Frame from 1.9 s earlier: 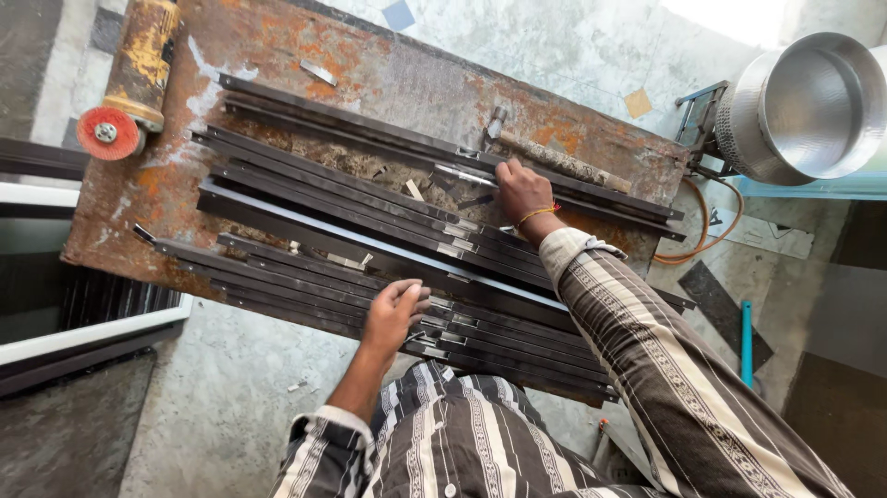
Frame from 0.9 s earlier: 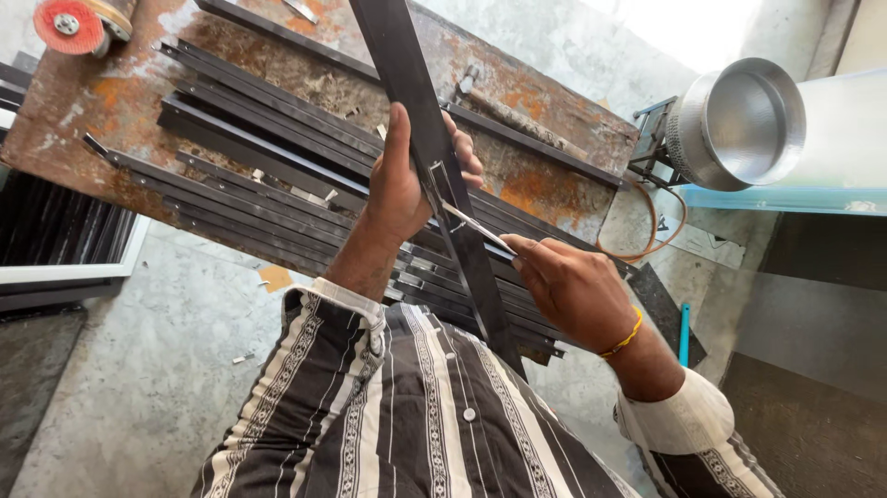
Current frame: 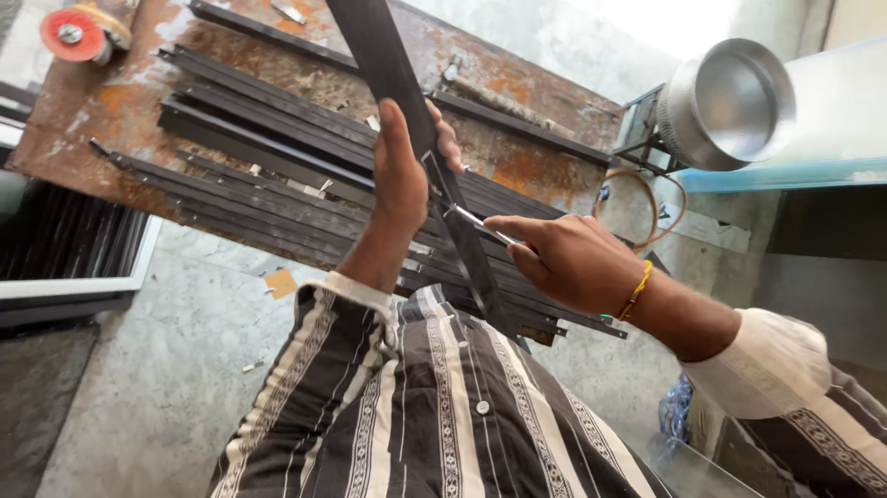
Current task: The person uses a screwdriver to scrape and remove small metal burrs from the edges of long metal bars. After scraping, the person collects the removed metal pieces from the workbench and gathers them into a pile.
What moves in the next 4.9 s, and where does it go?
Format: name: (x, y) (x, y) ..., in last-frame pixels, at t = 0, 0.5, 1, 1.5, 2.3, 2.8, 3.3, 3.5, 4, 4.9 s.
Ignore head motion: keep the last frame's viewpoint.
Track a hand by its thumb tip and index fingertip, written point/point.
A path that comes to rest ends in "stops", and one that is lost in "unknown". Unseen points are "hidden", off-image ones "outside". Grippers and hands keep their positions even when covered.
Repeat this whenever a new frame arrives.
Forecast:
green-handled screwdriver: (507, 241) (460, 247) (463, 182) (444, 175) (506, 244) (507, 223) (490, 207) (486, 259) (439, 269) (492, 267)
long dark notched metal bar: (441, 190) (408, 181) (436, 203) (453, 209) (451, 215) (430, 226) (380, 221) (365, 211) (369, 210) (368, 218)
left hand: (371, 107)/(427, 115) (332, 103)/(395, 113) (368, 133)/(433, 142) (398, 137)/(452, 150) (402, 155)/(449, 167) (368, 165)/(418, 174) (288, 161)/(342, 156) (301, 137)/(321, 146) (293, 135)/(326, 147) (269, 146)/(327, 136)
right hand: (513, 247)/(485, 216) (473, 268)/(461, 229) (453, 200)/(441, 157) (455, 209)/(447, 176) (463, 249)/(478, 248) (478, 221)/(478, 213) (488, 230)/(474, 191) (494, 283)/(477, 241) (458, 301)/(444, 262) (495, 284)/(491, 253)

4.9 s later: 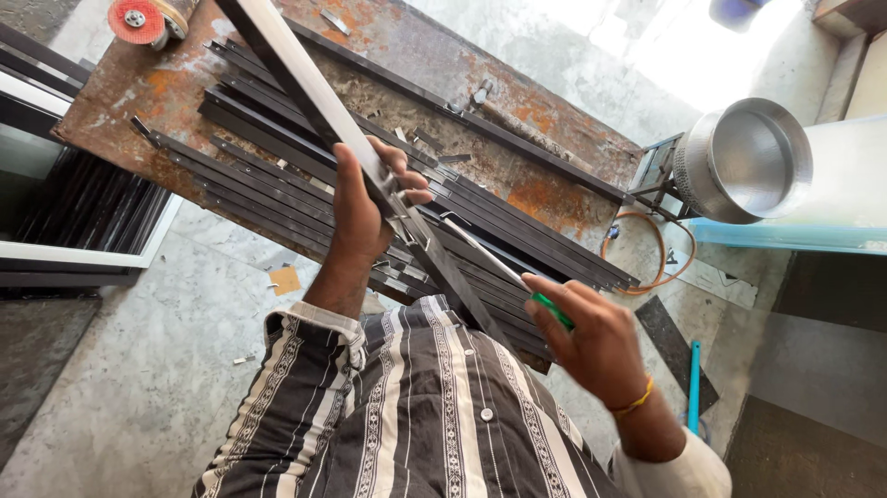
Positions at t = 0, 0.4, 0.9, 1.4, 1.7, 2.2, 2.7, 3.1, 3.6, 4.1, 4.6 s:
green-handled screwdriver: (527, 288) (512, 263) (565, 222) (555, 204) (530, 218) (510, 242) (510, 249) (518, 242) (526, 234) (527, 255) (529, 264)
long dark notched metal bar: (407, 225) (424, 222) (450, 234) (454, 238) (455, 238) (453, 240) (452, 244) (445, 232) (457, 233) (459, 237) (463, 238)
left hand: (338, 145)/(388, 144) (353, 140)/(408, 146) (391, 152)/(441, 155) (397, 158)/(445, 162) (398, 164)/(449, 169) (392, 167)/(447, 177) (384, 151)/(441, 167) (418, 137)/(437, 164) (440, 146)/(449, 171) (444, 149)/(451, 173) (443, 154)/(454, 180)
right hand: (528, 305)/(528, 275) (517, 280)/(518, 259) (516, 228)/(499, 215) (472, 279)/(519, 226) (462, 281)/(501, 239) (450, 267)/(480, 237) (462, 289)/(475, 239) (460, 254)/(453, 235) (471, 264)/(469, 252) (476, 258)/(472, 246) (483, 255)/(489, 250)

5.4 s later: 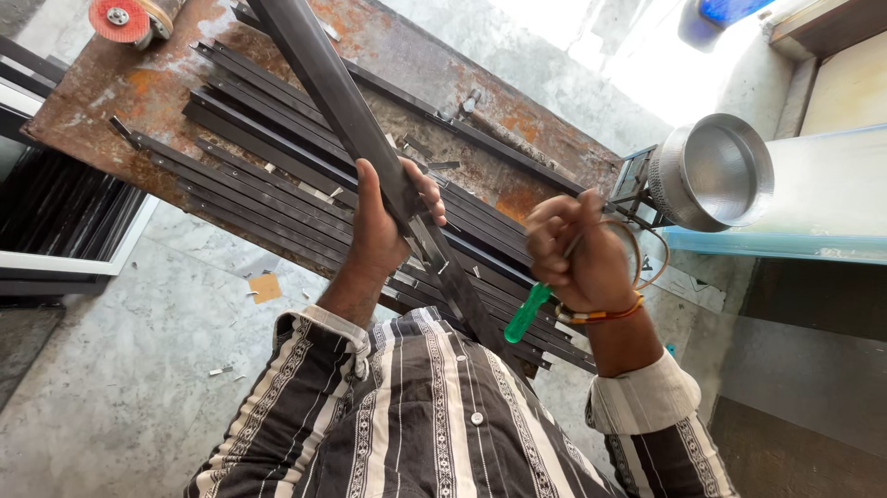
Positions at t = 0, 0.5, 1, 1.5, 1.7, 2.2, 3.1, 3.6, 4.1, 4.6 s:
green-handled screwdriver: (549, 281) (486, 293) (478, 294) (482, 284) (490, 277) (489, 264) (492, 255) (547, 208) (467, 251) (479, 266)
long dark notched metal bar: (427, 245) (424, 233) (424, 234) (427, 231) (430, 231) (439, 233) (443, 237) (428, 232) (437, 231) (438, 235)
left hand: (357, 165)/(415, 173) (358, 146)/(418, 134) (362, 149)/(426, 136) (368, 148)/(434, 137) (371, 146)/(439, 135) (385, 141)/(439, 138) (386, 137)/(450, 149) (398, 135)/(418, 161) (428, 147)/(428, 181) (431, 152)/(432, 182)
right hand: (580, 208)/(532, 232) (488, 311)/(477, 278) (474, 307)/(466, 270) (480, 297)/(468, 263) (485, 293)/(471, 262) (487, 277)/(475, 250) (481, 267)/(495, 256) (532, 210)/(536, 209) (449, 257)/(451, 247) (458, 258)/(456, 252)

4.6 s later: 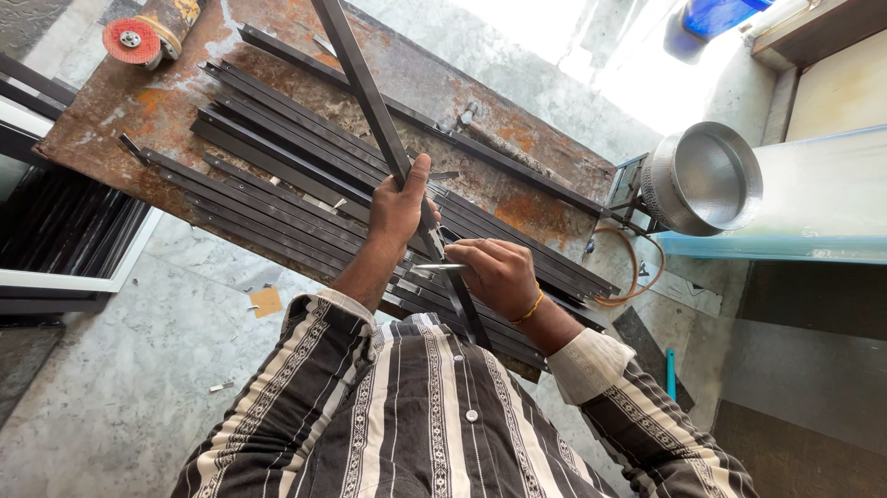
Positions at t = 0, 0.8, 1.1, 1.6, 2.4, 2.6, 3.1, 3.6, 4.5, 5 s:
green-handled screwdriver: (471, 267) (462, 283) (542, 247) (478, 269) (508, 209) (506, 160) (498, 192) (515, 270) (485, 288) (487, 290)
long dark notched metal bar: (431, 241) (429, 243) (419, 242) (391, 225) (452, 194) stops
long dark notched metal bar: (442, 130) (442, 130) (442, 130) (442, 130) (442, 130) (442, 130) (429, 164) (412, 233) (415, 250) (417, 248)
left hand: (422, 161)/(424, 190) (412, 160)/(418, 190) (393, 158)/(403, 185) (321, 167)/(353, 183) (288, 268)/(295, 271) (282, 299)/(288, 305) (331, 253)/(336, 247) (337, 138)/(398, 139) (338, 147)/(407, 149) (344, 151)/(412, 153)
right hand: (450, 260)/(448, 254) (446, 263)/(451, 258) (519, 230)/(523, 229) (461, 285)/(469, 250) (502, 212)/(509, 213) (501, 172)/(506, 164) (479, 207)/(479, 201) (518, 293)/(508, 261) (503, 315)/(486, 281) (502, 319)/(486, 286)

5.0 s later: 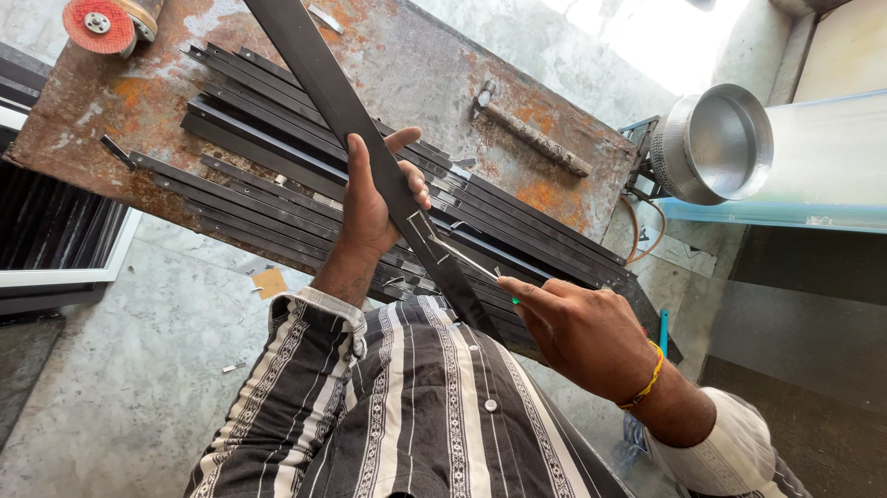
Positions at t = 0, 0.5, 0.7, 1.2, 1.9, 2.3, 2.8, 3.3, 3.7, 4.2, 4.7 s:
green-handled screwdriver: (502, 282) (502, 287) (503, 284) (490, 268) (460, 244) (431, 154) (474, 211) (489, 241) (515, 230) (510, 243) (495, 259)
long dark notched metal bar: (427, 237) (415, 233) (417, 227) (412, 228) (424, 235) (444, 246) (400, 237) (450, 216) (479, 196) (467, 216) (451, 237)
left hand: (348, 140)/(418, 135) (329, 132)/(407, 125) (331, 123)/(407, 121) (329, 129)/(399, 126) (348, 138)/(415, 138) (374, 148)/(442, 152) (296, 153)/(369, 158) (365, 110)/(407, 135) (465, 181)/(464, 174) (457, 198)/(459, 195) (434, 218)/(442, 233)
right hand: (518, 312)/(501, 279) (514, 311)/(494, 281) (520, 307)/(503, 281) (490, 276)/(487, 273) (451, 267)/(466, 240) (432, 193)/(444, 164) (478, 236)/(481, 219) (475, 294)/(470, 258) (491, 269)/(485, 232) (482, 281)/(487, 243) (476, 299)/(473, 262)

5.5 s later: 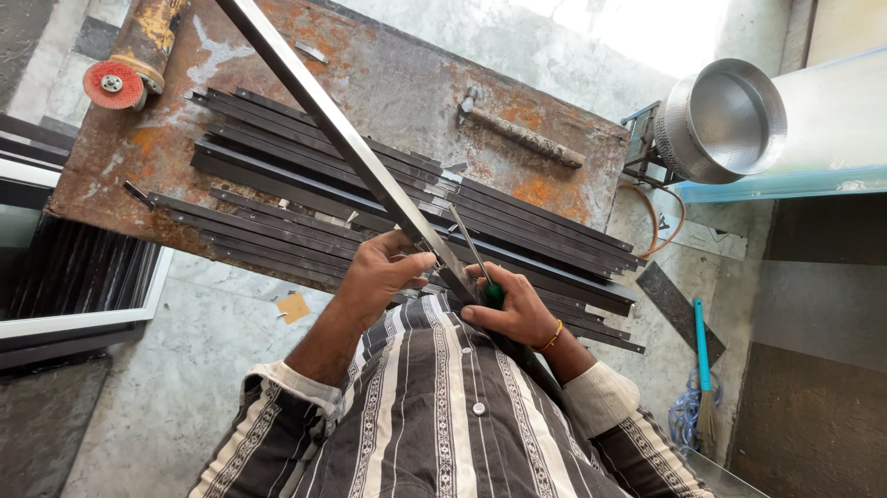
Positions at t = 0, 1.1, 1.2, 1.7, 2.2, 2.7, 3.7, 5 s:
left hand: (427, 258)/(431, 247) (418, 257)/(421, 252) (421, 256)/(424, 253) (392, 241)/(421, 241) (410, 235)/(434, 256) (405, 236)/(417, 252) (415, 269)/(418, 269) (422, 262)/(429, 261)

